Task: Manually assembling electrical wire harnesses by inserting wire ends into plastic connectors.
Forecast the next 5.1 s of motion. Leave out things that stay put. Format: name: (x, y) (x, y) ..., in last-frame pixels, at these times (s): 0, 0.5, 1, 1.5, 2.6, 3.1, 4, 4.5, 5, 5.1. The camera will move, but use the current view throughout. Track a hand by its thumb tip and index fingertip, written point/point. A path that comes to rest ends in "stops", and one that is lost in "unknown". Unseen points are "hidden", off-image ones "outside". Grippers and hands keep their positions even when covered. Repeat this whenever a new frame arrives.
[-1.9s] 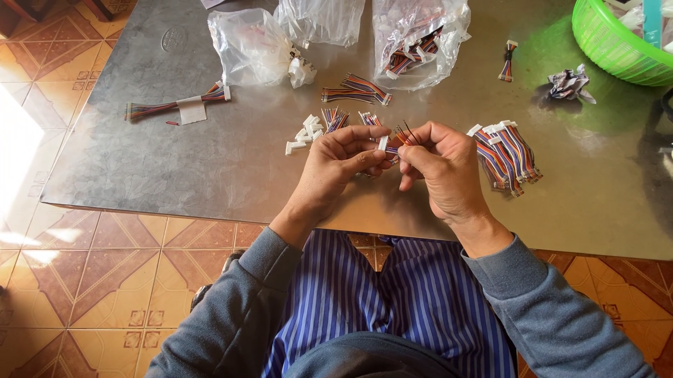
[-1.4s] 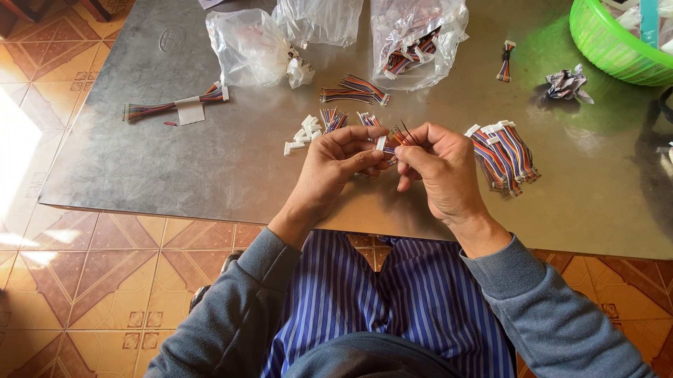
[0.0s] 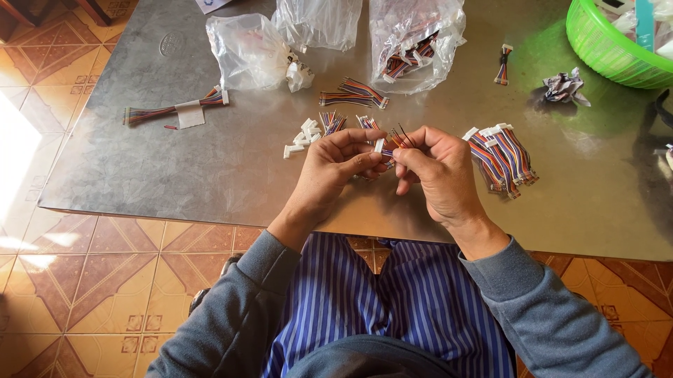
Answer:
multicolored wire bundle: (394, 149) (393, 149) (393, 149) (392, 148) (391, 146) (393, 148) (396, 164) (389, 156) stops
right hand: (395, 153)/(397, 155) (394, 152)/(396, 155) (393, 152)/(395, 154) (391, 152)/(395, 154) (388, 151)/(392, 151) (388, 155)/(390, 155) (392, 140)/(384, 155) (381, 154)/(383, 157) stops

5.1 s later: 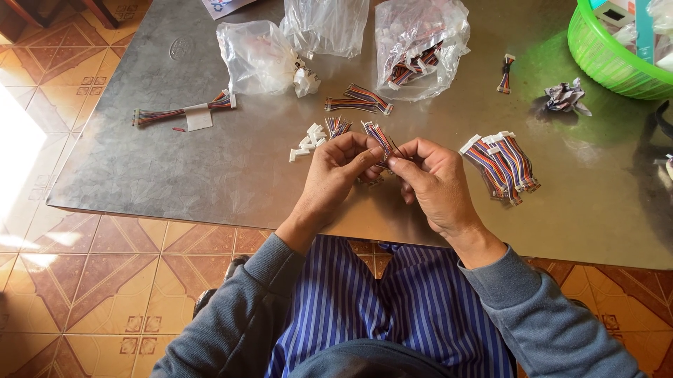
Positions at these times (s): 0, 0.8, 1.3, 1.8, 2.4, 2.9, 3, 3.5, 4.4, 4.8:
left hand: (384, 151)/(381, 149) (385, 156)/(385, 149) (383, 164)/(387, 144) stops
right hand: (391, 160)/(392, 162) (397, 160)/(399, 161) (404, 162)/(405, 164) stops

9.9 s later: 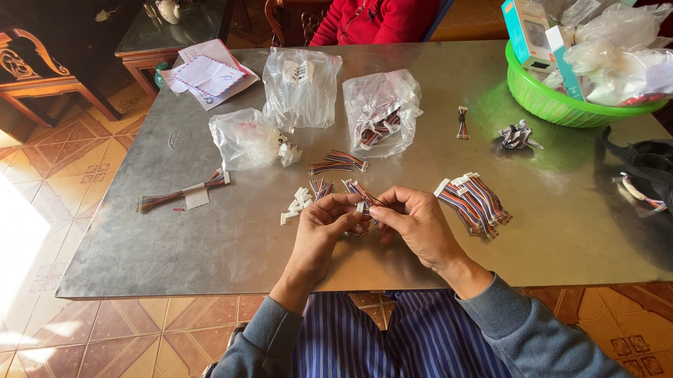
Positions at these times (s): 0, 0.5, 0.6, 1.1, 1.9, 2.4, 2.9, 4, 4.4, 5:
multicolored wire bundle: (373, 207) (383, 221) (380, 220) (374, 212) stops

